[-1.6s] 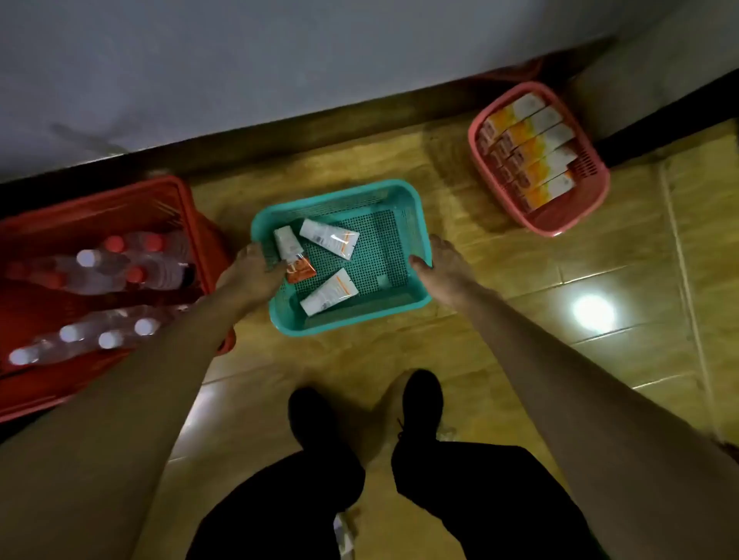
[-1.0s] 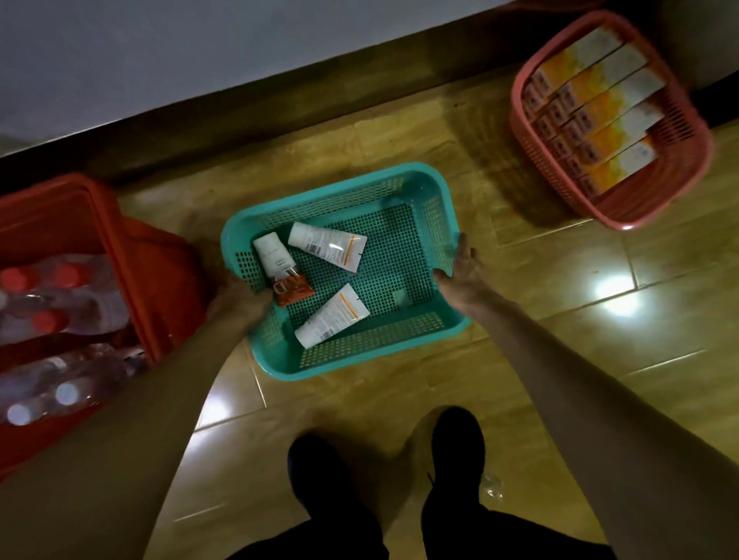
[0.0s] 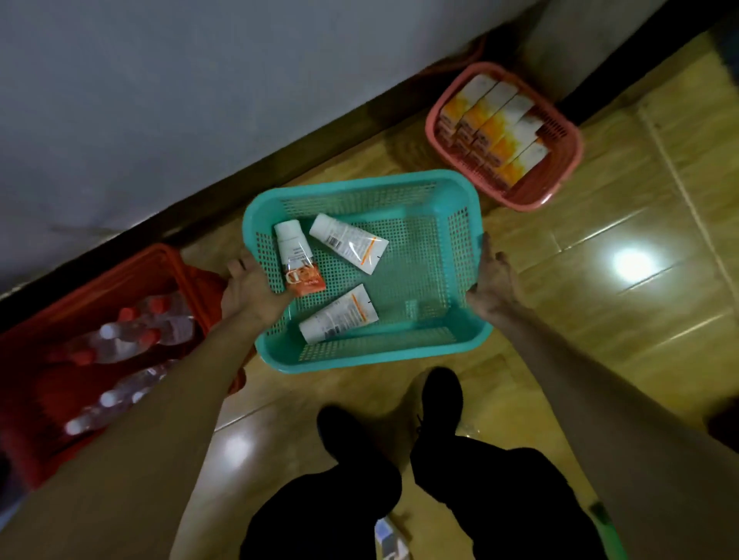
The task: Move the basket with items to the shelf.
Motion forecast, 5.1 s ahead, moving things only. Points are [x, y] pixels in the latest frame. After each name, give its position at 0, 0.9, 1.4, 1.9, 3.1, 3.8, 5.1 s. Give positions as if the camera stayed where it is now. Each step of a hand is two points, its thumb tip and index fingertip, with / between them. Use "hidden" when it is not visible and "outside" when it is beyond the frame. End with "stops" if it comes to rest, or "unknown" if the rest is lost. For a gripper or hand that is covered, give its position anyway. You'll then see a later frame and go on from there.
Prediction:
teal plastic basket: [367, 270] outside outside outside outside outside outside
left hand: [305, 287]/[246, 244] [720, 441]/[675, 222] outside outside unknown
right hand: [460, 282]/[485, 228] outside outside outside outside outside outside

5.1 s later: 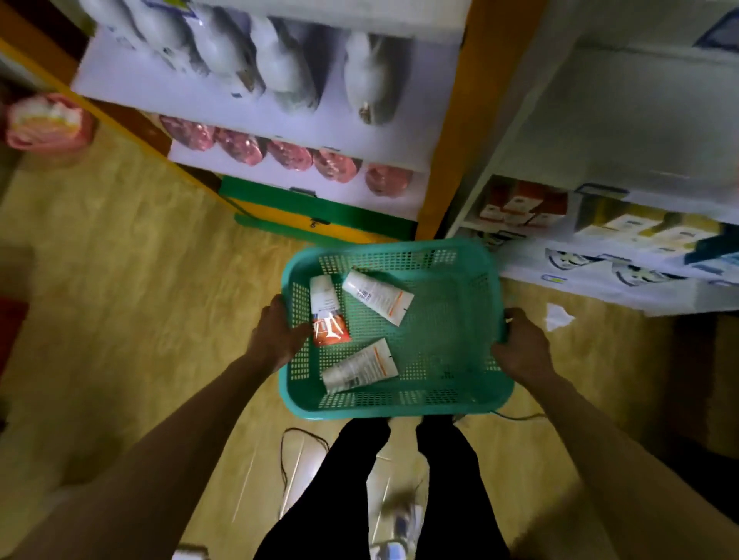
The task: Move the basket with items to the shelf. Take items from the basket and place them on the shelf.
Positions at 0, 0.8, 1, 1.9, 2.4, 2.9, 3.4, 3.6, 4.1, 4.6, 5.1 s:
teal plastic basket: [395, 329] [354, 332] [352, 330] [345, 313] stops
orange and white tube: [328, 311] [328, 311] [328, 311] [328, 311] [301, 306] [309, 302] [310, 311] [309, 314] [274, 306] [275, 259] hidden
orange and white tube: [379, 297] [379, 297] [379, 297] [379, 297] [346, 299] [375, 303] [378, 305] [379, 305] [388, 288] [411, 235] [536, 151]
left hand: [314, 324]/[295, 308] [301, 340]/[288, 329] [303, 339]/[289, 327] [303, 327]/[292, 318] [323, 314]/[311, 311] [327, 317]/[308, 312] [333, 322]/[318, 321] [334, 325]/[325, 321] [326, 314]/[320, 303] [355, 268]/[346, 250] [490, 193]/[474, 162]
right hand: [484, 340]/[496, 319] [407, 329]/[411, 319] [400, 325]/[405, 315] [381, 304]/[384, 286] [342, 313]/[338, 292] [359, 296]/[372, 283] [353, 312]/[359, 303] [354, 307]/[353, 307] [361, 297]/[357, 294] [395, 248]/[394, 233] [641, 132]/[615, 111]

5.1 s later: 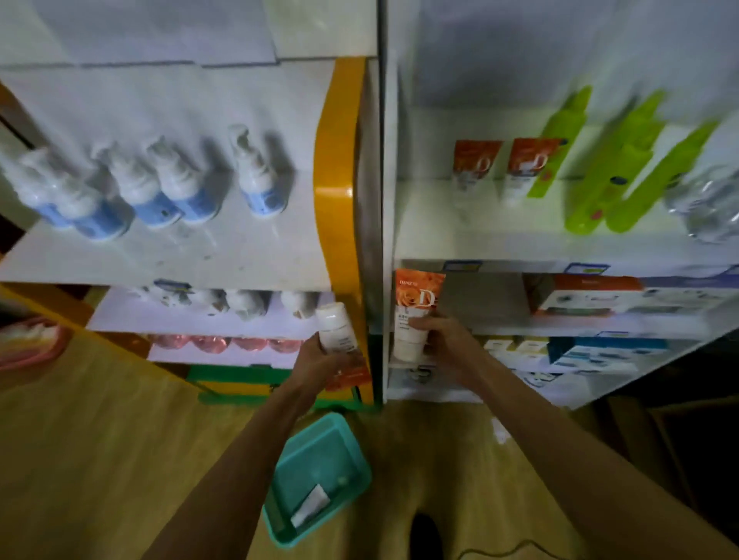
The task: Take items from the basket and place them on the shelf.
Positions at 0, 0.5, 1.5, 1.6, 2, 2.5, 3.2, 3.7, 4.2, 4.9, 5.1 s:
orange and white tube: [342, 345] [419, 285] [468, 226] [466, 214] [464, 221] [472, 190] [471, 203] [473, 209] stops
orange and white tube: [415, 313] [499, 239] [548, 201] [549, 200] [552, 200] [552, 198] [553, 199] [550, 201] [541, 206] stops
left hand: [357, 362]/[349, 346] [438, 284]/[421, 270] [460, 213]/[455, 219] [456, 209]/[454, 215] [462, 217]/[451, 224] [482, 212]/[462, 199] [480, 219]/[463, 197] [475, 229]/[466, 208] [467, 236]/[463, 205] [351, 360]/[353, 351] [274, 420]/[277, 418]
right hand: [409, 326]/[403, 314] [485, 252]/[483, 238] [543, 222]/[534, 205] [544, 222]/[536, 205] [547, 222]/[538, 207] [545, 222]/[536, 204] [547, 223]/[538, 204] [544, 222]/[534, 204] [536, 227]/[539, 207] [390, 343]/[391, 344] [329, 400]/[337, 400]

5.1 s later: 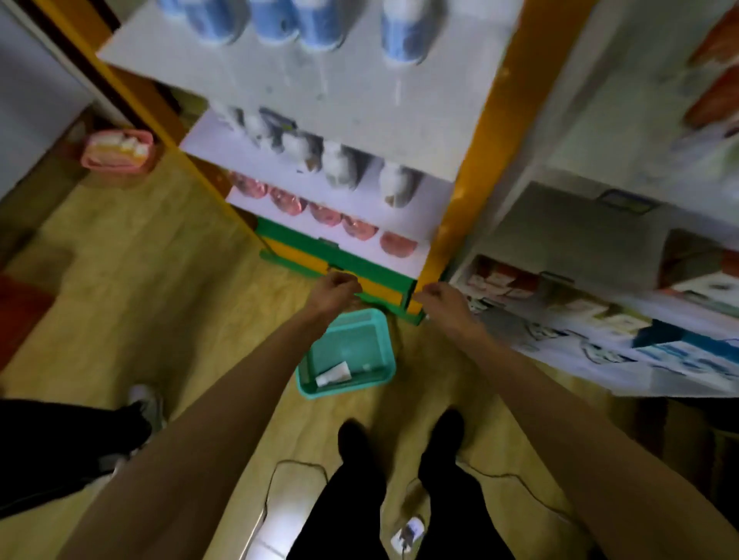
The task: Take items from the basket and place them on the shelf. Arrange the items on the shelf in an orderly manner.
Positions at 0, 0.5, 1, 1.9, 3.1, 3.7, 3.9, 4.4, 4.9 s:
orange and white tube: [334, 374] [334, 374] [334, 374] [334, 349] [551, 267] [683, 133] [680, 89] [649, 85] [644, 95]
left hand: [349, 293]/[354, 292] [304, 339]/[305, 343] [330, 371]/[323, 360] [339, 352]/[333, 354] [542, 282]/[534, 269] [676, 159]/[662, 134] [676, 119]/[653, 98] [640, 112]/[628, 88] [653, 133]/[621, 100]
right hand: [409, 294]/[414, 297] [348, 335]/[358, 344] [352, 345]/[356, 355] [363, 340]/[363, 348] [553, 245]/[536, 255] outside outside outside outside

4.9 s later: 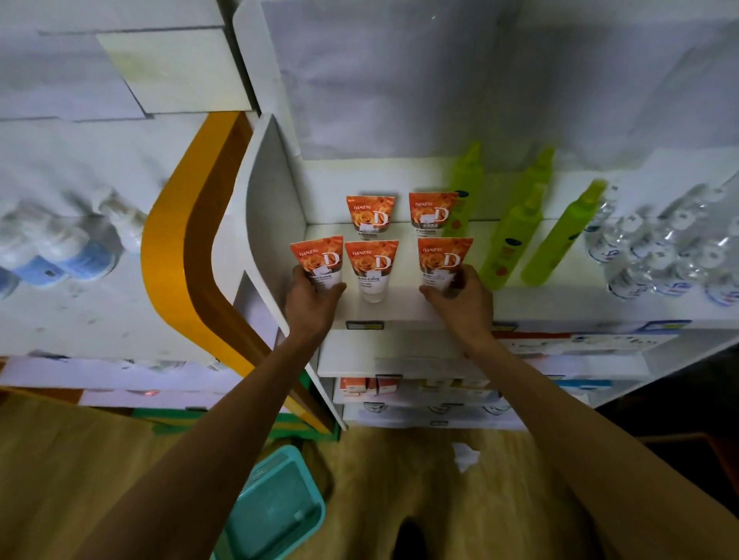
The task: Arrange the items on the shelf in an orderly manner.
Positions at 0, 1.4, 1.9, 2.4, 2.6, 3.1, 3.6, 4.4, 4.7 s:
left hand: [343, 284]/[318, 266] [363, 289]/[360, 273] [349, 299]/[349, 281] [381, 166]/[380, 148] [383, 184]/[381, 161] [374, 213]/[372, 201] [414, 200]/[411, 190] [413, 201]/[411, 201] [406, 211]/[399, 192]
right hand: [423, 284]/[447, 269] [367, 290]/[378, 273] [393, 285]/[396, 262] [431, 163]/[424, 150] [425, 162]/[420, 141] [430, 214]/[424, 192] [451, 163]/[466, 135] [437, 211]/[432, 210] [434, 200]/[424, 192]

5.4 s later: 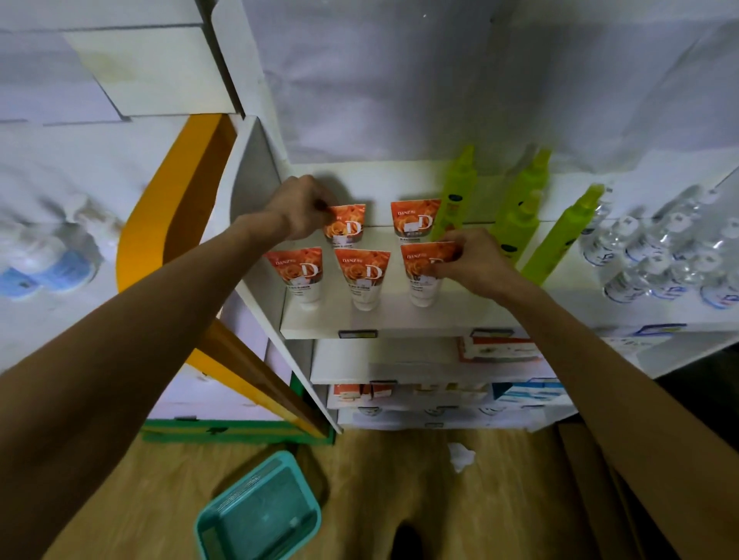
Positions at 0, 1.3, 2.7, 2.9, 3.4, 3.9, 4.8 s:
orange and white tube: [344, 227] [323, 225] [312, 222] [312, 222] [307, 217] stops
orange and white tube: [415, 222] [415, 222] [403, 221] [401, 220] [404, 214] [406, 207] [406, 207]
left hand: [328, 217]/[336, 213] [312, 219]/[316, 209] [306, 214]/[312, 197] [306, 214]/[310, 196] [320, 233]/[315, 192] [296, 273]/[302, 249] [303, 263]/[308, 233]
right hand: [422, 272]/[425, 254] [421, 276]/[419, 252] [404, 218]/[405, 209] [402, 218]/[403, 210] [359, 232]/[362, 217] [370, 275]/[378, 267] [362, 266]/[361, 232]

